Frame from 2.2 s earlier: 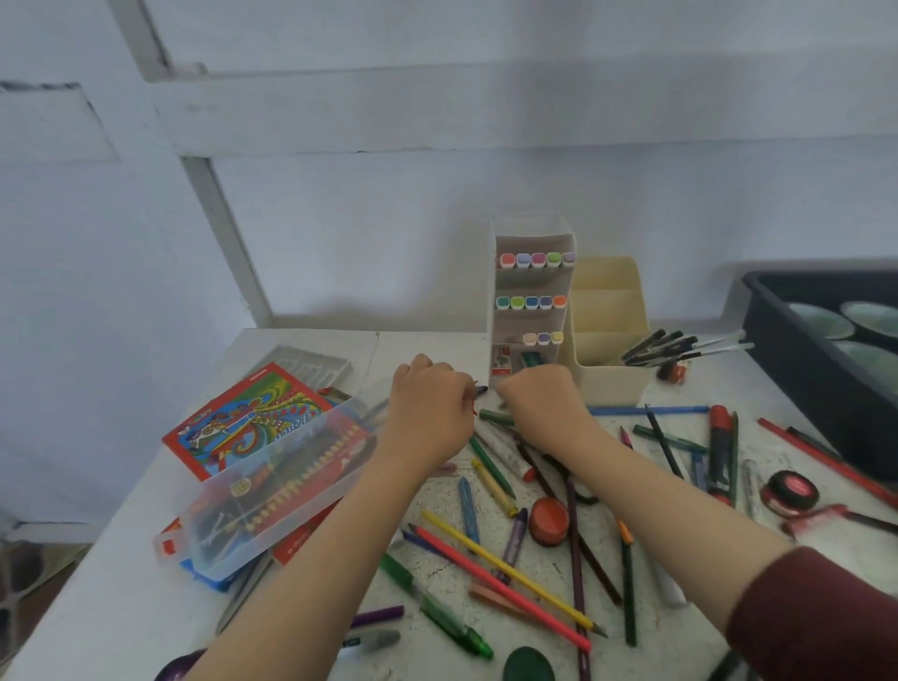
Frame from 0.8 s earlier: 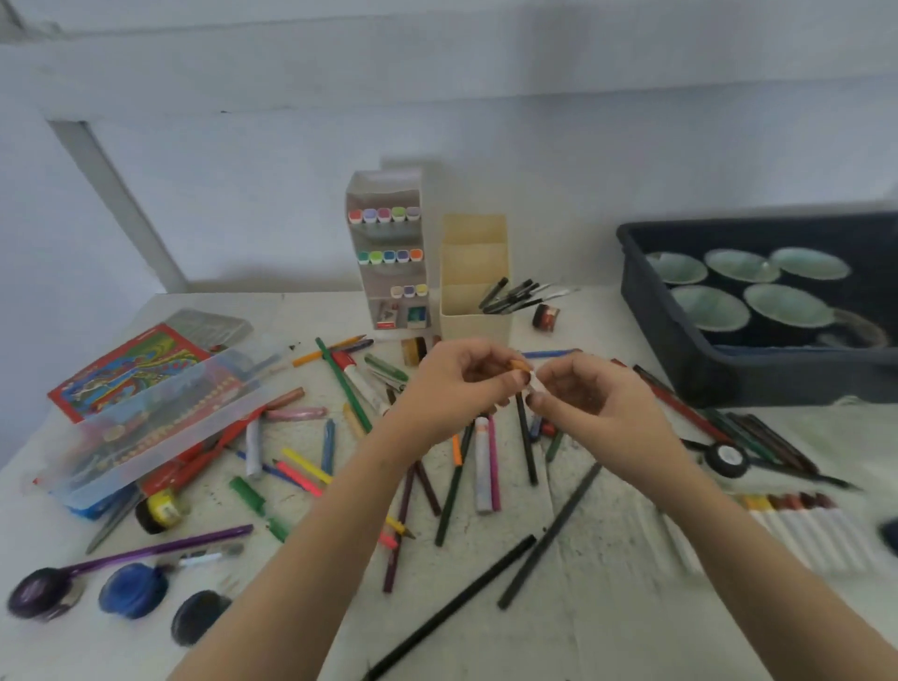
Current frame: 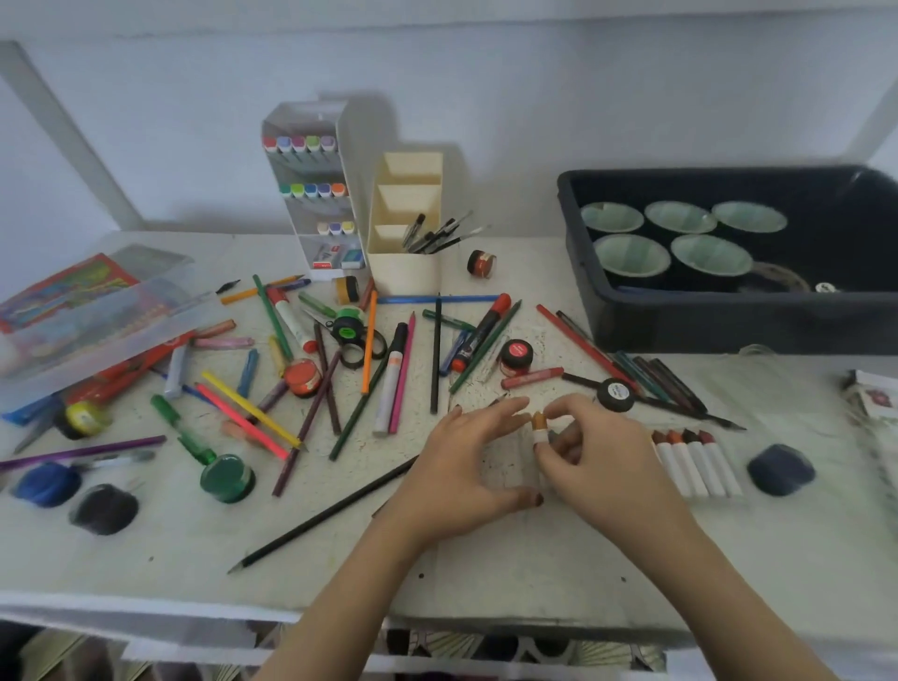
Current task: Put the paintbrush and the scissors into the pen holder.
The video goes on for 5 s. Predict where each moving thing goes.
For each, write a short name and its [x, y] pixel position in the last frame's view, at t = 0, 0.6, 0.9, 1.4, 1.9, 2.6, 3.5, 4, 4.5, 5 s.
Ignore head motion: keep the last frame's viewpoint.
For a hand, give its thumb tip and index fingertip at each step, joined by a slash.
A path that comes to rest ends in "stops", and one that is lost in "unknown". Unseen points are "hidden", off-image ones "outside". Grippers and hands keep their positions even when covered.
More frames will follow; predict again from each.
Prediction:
small paint tube with ochre cap: [540, 435] [537, 463] [540, 464] [540, 465] [536, 469] hidden hidden hidden hidden hidden
tray of paint tubes: [652, 463] [645, 463] [646, 465] [606, 468] [603, 473] hidden hidden hidden hidden hidden
blue and red water colour box: [25, 411] [25, 411] [25, 411] [25, 411] [25, 411] [25, 411] [54, 387] outside outside outside
clear plastic pencil case: [91, 334] [91, 334] [91, 334] [91, 334] [91, 334] [91, 334] [99, 310] [104, 300] [151, 323] [151, 323]
flat red colour pencil box: [63, 302] [63, 302] [63, 302] [63, 302] [63, 302] [63, 302] [63, 302] [63, 302] outside [18, 320]
left hand: [546, 493]/[532, 389] [547, 490]/[541, 404] [544, 485]/[545, 404] [566, 501]/[566, 400] [560, 507]/[557, 399] [215, 410]/[215, 379] [30, 387]/outside outside outside outside
right hand: [536, 436]/[536, 411] [535, 456]/[521, 427] [536, 458]/[531, 431] [638, 486]/[640, 411] [640, 502]/[642, 406] [372, 421]/[350, 391] [137, 308]/[135, 310] [80, 354]/[63, 303] [96, 335]/[61, 273] [74, 315]/[32, 262]

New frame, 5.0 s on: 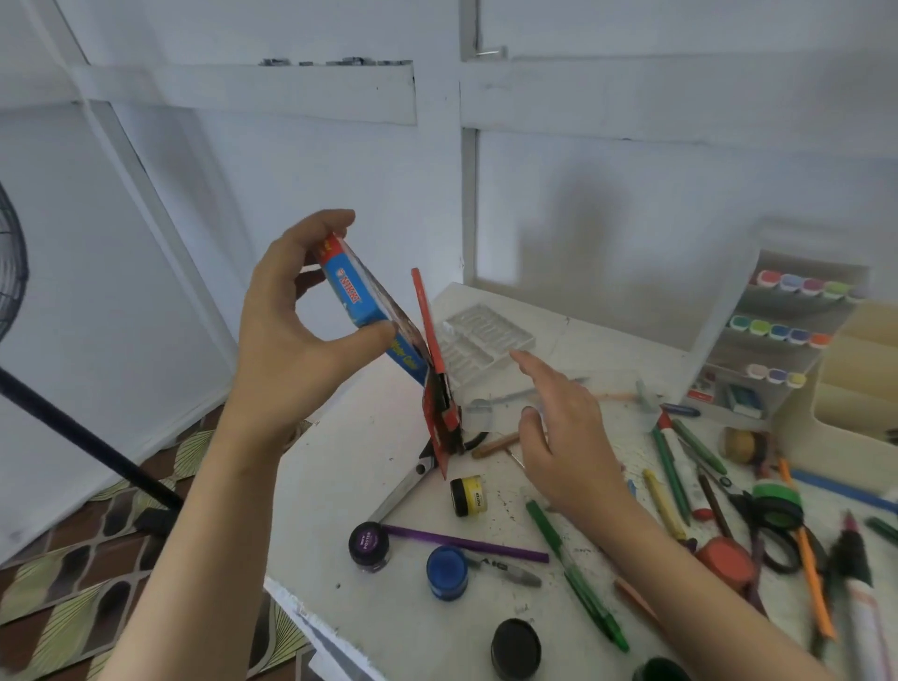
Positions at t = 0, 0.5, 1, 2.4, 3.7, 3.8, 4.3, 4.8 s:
blue and red water colour box: [372, 309] [474, 325] [585, 411] outside outside outside outside outside
left hand: [384, 323]/[358, 223] [435, 339]/[400, 280] [510, 433]/[497, 350] outside outside outside outside outside
right hand: [525, 407]/[512, 347] [576, 396]/[561, 354] [697, 417]/[682, 404] outside outside outside outside outside

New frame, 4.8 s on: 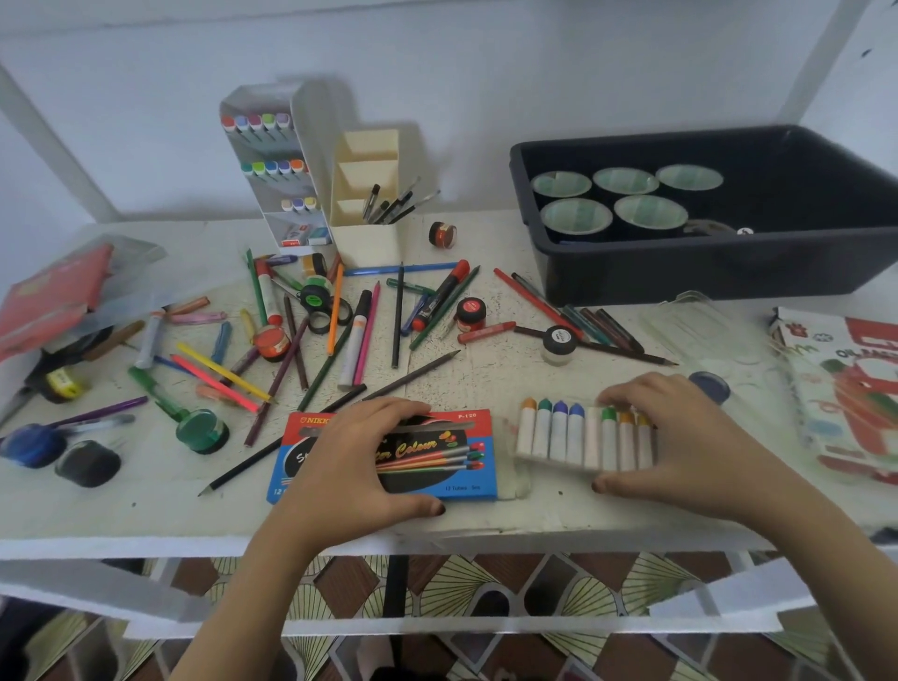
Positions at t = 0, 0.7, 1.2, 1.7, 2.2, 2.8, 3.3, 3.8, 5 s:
tray of paint tubes: [596, 440] [576, 462] [557, 459] [586, 456] [570, 468] hidden hidden hidden hidden
blue and red water colour box: [386, 456] [405, 457] [421, 459] [431, 463] [450, 470] [462, 462] [463, 460] [463, 459] [490, 433]
left hand: [451, 506]/[436, 409] [466, 507]/[455, 408] [486, 511]/[472, 412] [496, 510]/[475, 406] [517, 514]/[497, 410] [530, 505]/[509, 402] [529, 502]/[509, 412] [528, 504]/[515, 413] [559, 470]/[528, 374]
right hand: [581, 477]/[579, 389] [570, 505]/[554, 409] [522, 500]/[509, 400] [652, 424]/[653, 422] [579, 440]/[573, 435] [599, 433]/[587, 434] [568, 444]/[568, 448] [563, 452]/[566, 453] [575, 421]/[573, 397]

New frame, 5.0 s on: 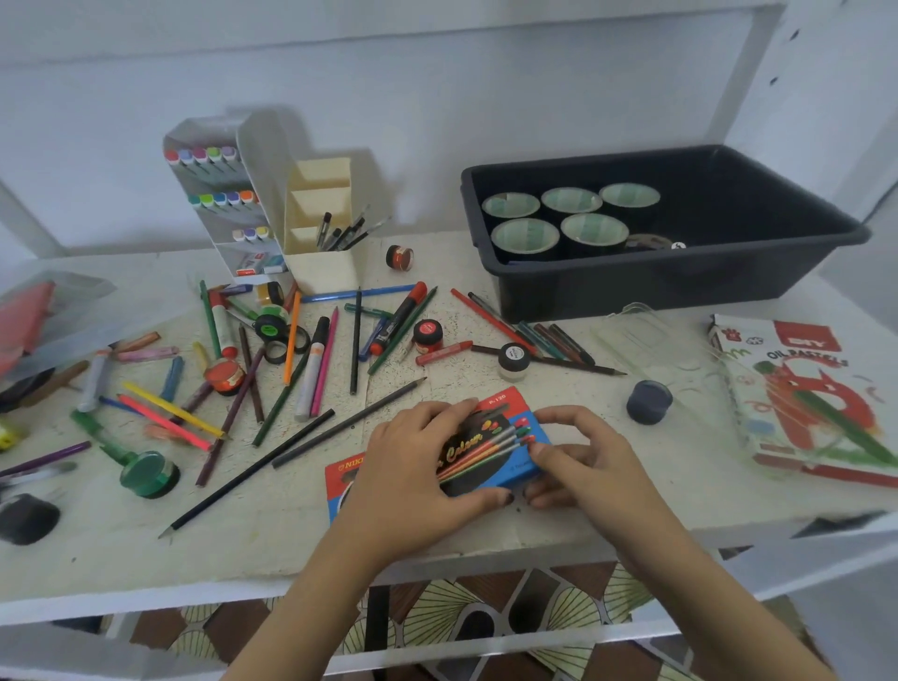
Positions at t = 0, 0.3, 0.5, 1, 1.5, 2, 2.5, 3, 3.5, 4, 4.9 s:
blue and red water colour box: [438, 456] [473, 476] [470, 442] [558, 353] [852, 344] outside outside outside outside hidden hidden
oil pastels box: [803, 396] [803, 396] [803, 396] [803, 396] [803, 396] [770, 390] [702, 388] [689, 394] [700, 381] [700, 381] hidden
left hand: [512, 487]/[482, 392] [458, 428]/[468, 433] [451, 409]/[464, 418] [505, 373]/[535, 350] [771, 379]/[750, 304] outside [846, 393]/[829, 332] [838, 393]/[818, 325] [673, 336]/[691, 307] [355, 347]/[381, 327] [264, 402]/[286, 372]
right hand: [527, 436]/[525, 413] [566, 401]/[555, 391] [535, 406]/[539, 384] [579, 371]/[595, 327] [853, 350]/[849, 323] outside outside outside/[897, 351] [745, 331]/[737, 297] [444, 355]/[432, 330] [366, 301]/[377, 304]

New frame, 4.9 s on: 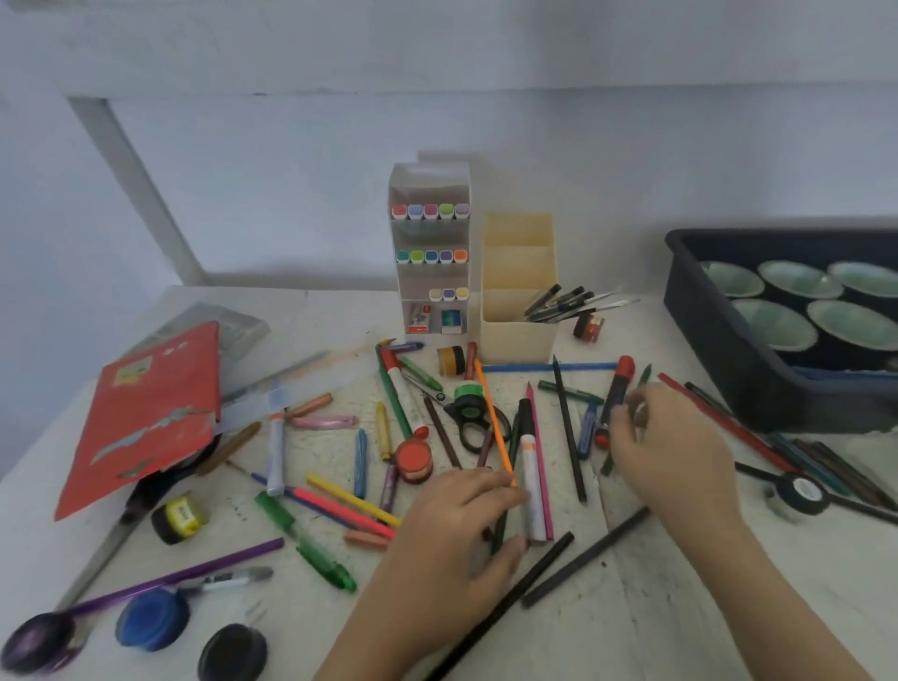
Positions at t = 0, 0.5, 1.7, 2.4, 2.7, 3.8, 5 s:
black marker with red cap: [615, 397] [627, 396] [550, 272] [556, 266] stops
white marker with black cap: [530, 470] [530, 470] [534, 409] [545, 237] [538, 263] stops
white marker with red cap: [403, 390] [403, 390] [403, 390] [403, 390] [403, 390] [405, 369] [519, 269]
left hand: [530, 539]/[537, 492] [509, 427]/[517, 426] [547, 421]/[530, 417] [547, 246]/[548, 221] [538, 273]/[544, 257] [283, 470]/[297, 448] [315, 424]/[328, 402]
right hand: [613, 401]/[620, 404] [609, 373]/[641, 401] [546, 230]/[541, 214] [609, 285]/[595, 252] [597, 321]/[584, 294] [406, 381]/[426, 391] [521, 257]/[522, 255]

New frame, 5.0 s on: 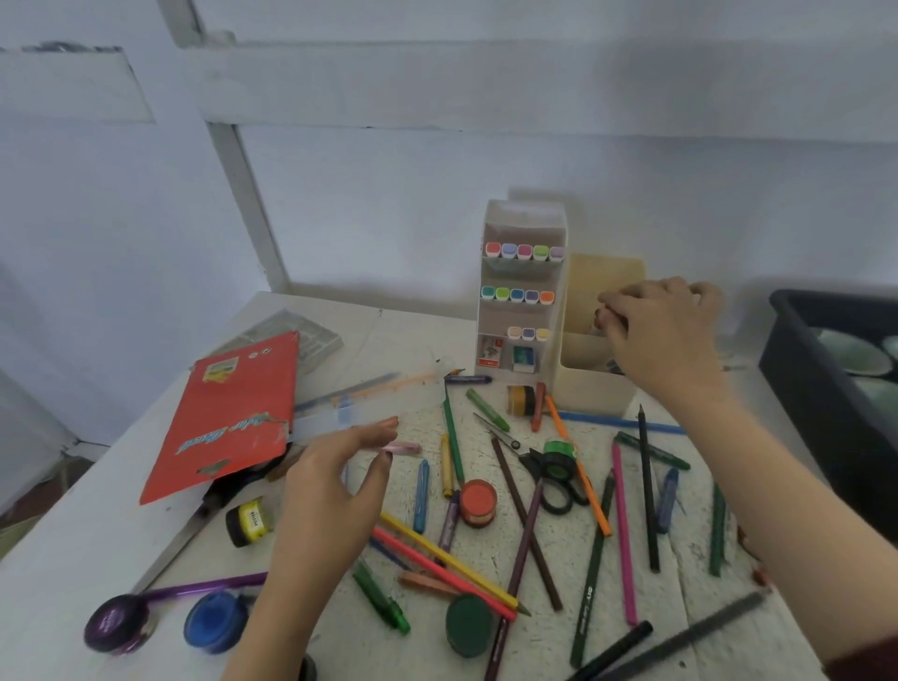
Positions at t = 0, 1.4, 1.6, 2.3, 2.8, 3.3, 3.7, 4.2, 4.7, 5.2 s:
large black-handled scissors: [213, 503] [227, 480] [230, 473] [273, 446] [280, 426] [330, 388] [458, 311] [650, 136] [638, 220] [640, 242]
small black-handled scissors: [543, 469] [543, 464] [546, 464] [554, 453] [549, 412] [533, 411] [570, 376] [717, 180] [653, 257] [651, 261]
left hand: [388, 453]/[407, 436] [207, 491]/[206, 492] [225, 479]/[210, 499] [276, 450]/[278, 447] [264, 431]/[275, 425] [303, 355]/[327, 352] [452, 291]/[465, 283] [655, 145]/[647, 134] [640, 228]/[638, 213] [634, 241]/[643, 202]
right hand: [611, 305]/[610, 302] [554, 483]/[577, 478] [553, 478]/[580, 478] [580, 451]/[588, 443] [570, 404]/[574, 370] [544, 391]/[533, 368] [587, 345]/[575, 331] [754, 129]/[749, 112] [668, 241]/[657, 229] [685, 235]/[670, 236]

